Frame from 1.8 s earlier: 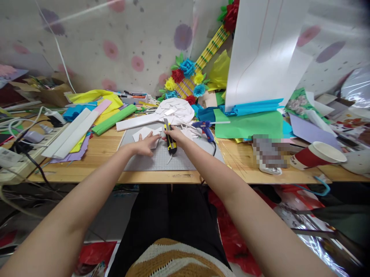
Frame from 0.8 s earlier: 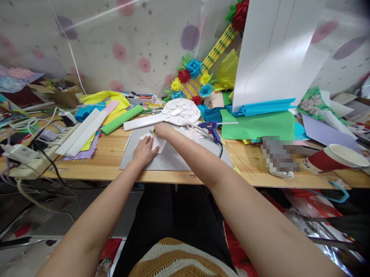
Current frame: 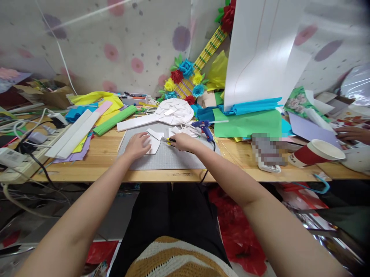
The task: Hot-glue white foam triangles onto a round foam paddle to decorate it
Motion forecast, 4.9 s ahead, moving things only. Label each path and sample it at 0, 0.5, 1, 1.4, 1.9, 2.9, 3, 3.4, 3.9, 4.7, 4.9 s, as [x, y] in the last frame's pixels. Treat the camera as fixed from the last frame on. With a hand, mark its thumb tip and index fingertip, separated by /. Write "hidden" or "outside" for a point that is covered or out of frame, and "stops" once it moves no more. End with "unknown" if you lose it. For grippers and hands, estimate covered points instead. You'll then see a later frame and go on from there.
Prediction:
yellow and black utility knife: [171, 142] [153, 132] [158, 139] [163, 146] [165, 136] [149, 132] [147, 132] [157, 138] [164, 143] [166, 139] [167, 133]
white foam sheet: [151, 143] [146, 143] [143, 143] [145, 143] [147, 138] [145, 140] [145, 140] [147, 140] [148, 138] [149, 138] [153, 139]
left hand: [150, 145]/[149, 137] [142, 141]/[141, 138] [141, 144]/[142, 140] [141, 143]/[141, 140] [147, 138]/[143, 136] [146, 142]/[146, 140] [146, 143]/[147, 140] [147, 142]/[147, 143] [152, 144]/[147, 144] [153, 148]/[146, 131] [155, 149]/[147, 134]
right hand: [173, 144]/[172, 144] [156, 135]/[155, 136] unknown

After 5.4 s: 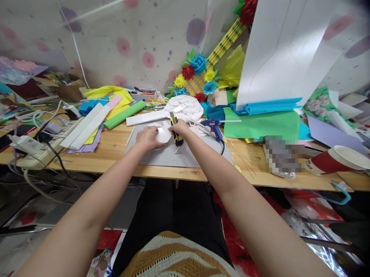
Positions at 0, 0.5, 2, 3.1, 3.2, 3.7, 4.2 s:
yellow and black utility knife: [176, 129] [177, 132] [163, 130] [174, 139] [175, 139] [151, 130] [152, 134]
white foam sheet: [163, 135] [166, 137] [152, 135] [152, 135] [152, 136] [148, 136] [147, 137]
left hand: [164, 144]/[158, 132] [166, 147]/[164, 133] [157, 140]/[152, 137] [157, 141]/[154, 137] [153, 143]/[154, 137] [152, 141]/[151, 140] [152, 141]/[151, 140]
right hand: [171, 132]/[172, 127] [164, 129]/[170, 126] [165, 134]/[163, 129] [178, 141]/[172, 140] [178, 141]/[173, 139] [154, 133]/[150, 132] [155, 137]/[153, 134]

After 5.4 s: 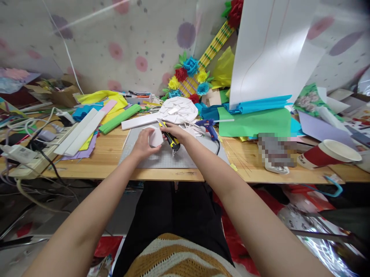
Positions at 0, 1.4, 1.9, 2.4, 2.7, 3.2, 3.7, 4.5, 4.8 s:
yellow and black utility knife: [169, 137] [153, 134] [147, 137] [167, 139] [164, 132] [150, 135] [170, 145] [151, 137] [156, 141]
white foam sheet: [156, 138] [146, 141] [144, 144] [147, 141] stops
left hand: [159, 146]/[154, 131] [145, 145]/[145, 144] [148, 147]/[146, 145] [150, 144]/[148, 141] [149, 145]/[149, 140] [149, 143]/[149, 142] stops
right hand: [159, 128]/[161, 127] [155, 137]/[150, 131] [153, 139]/[148, 139] [169, 141]/[164, 137] [164, 133]/[159, 127] [155, 137]/[153, 137] [173, 145]/[166, 141] [152, 138]/[152, 138] [160, 141]/[157, 140]

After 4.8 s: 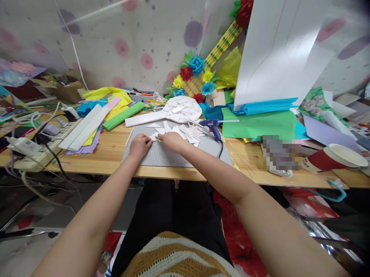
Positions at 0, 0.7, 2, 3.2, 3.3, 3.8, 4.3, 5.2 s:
yellow and black utility knife: [160, 138] [192, 136] [194, 128] [181, 127] [181, 125] [223, 97] [233, 134] [230, 134]
blue hot glue gun: [212, 126] [212, 126] [212, 126] [212, 126] [212, 126] [212, 126] [212, 126] [215, 113]
left hand: [152, 140]/[152, 142] [153, 140]/[154, 136] [125, 130]/[121, 133] [186, 122]/[183, 125] [186, 121]/[183, 124] [173, 115]/[173, 111] [170, 130]/[169, 127] [172, 125]/[171, 123]
right hand: [163, 139]/[160, 138] [188, 133]/[186, 120] [193, 129]/[193, 125] [180, 128]/[177, 118] [181, 127]/[177, 117] [217, 99]/[218, 95] [225, 131]/[226, 130] [208, 117]/[209, 120]

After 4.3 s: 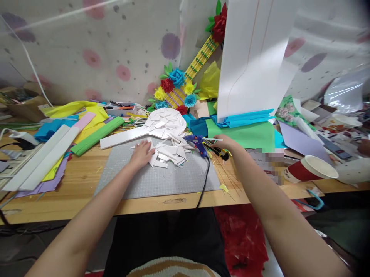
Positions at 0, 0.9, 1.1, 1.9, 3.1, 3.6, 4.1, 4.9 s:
blue hot glue gun: [197, 142] [199, 130] [196, 126] [181, 139] [185, 135] [190, 128] [201, 125] [201, 126]
narrow white foam triangle: hidden hidden [158, 146] [153, 141] [161, 145] [154, 138] [167, 129] [169, 127]
left hand: [154, 149]/[153, 144] [156, 143]/[155, 141] [161, 148]/[156, 145] [152, 135]/[154, 135] [161, 140]/[165, 141] [150, 132]/[154, 131] [167, 133]/[169, 132] [167, 132]/[170, 128]
right hand: [211, 147]/[212, 146] [193, 133]/[194, 135] [190, 129]/[192, 131] [178, 140]/[180, 148] [180, 138]/[185, 143] [187, 129]/[185, 131] [202, 124]/[197, 129] [198, 125]/[195, 130]

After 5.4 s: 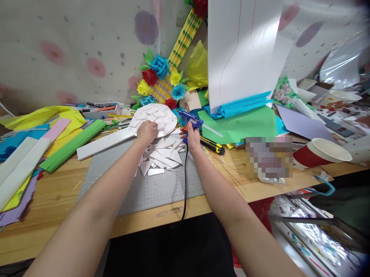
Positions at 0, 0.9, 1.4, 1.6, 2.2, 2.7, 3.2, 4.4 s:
blue hot glue gun: [192, 121] [192, 121] [188, 122] [188, 123] [186, 125] [190, 125] [193, 125] [189, 126]
small white foam triangle: hidden hidden hidden hidden hidden [166, 140] [158, 139] [155, 132]
left hand: [156, 130]/[158, 126] [151, 124]/[151, 122] [139, 149]/[139, 146] [139, 148]/[140, 146] [147, 152]/[147, 149] [170, 142]/[166, 140] [154, 145]/[153, 142] [159, 132]/[159, 127]
right hand: [188, 119]/[186, 126] [188, 120]/[186, 126] [182, 123]/[185, 126] [181, 124]/[185, 128] [181, 126]/[183, 129] [185, 125]/[187, 129] [186, 127]/[189, 129] [183, 128]/[184, 134]

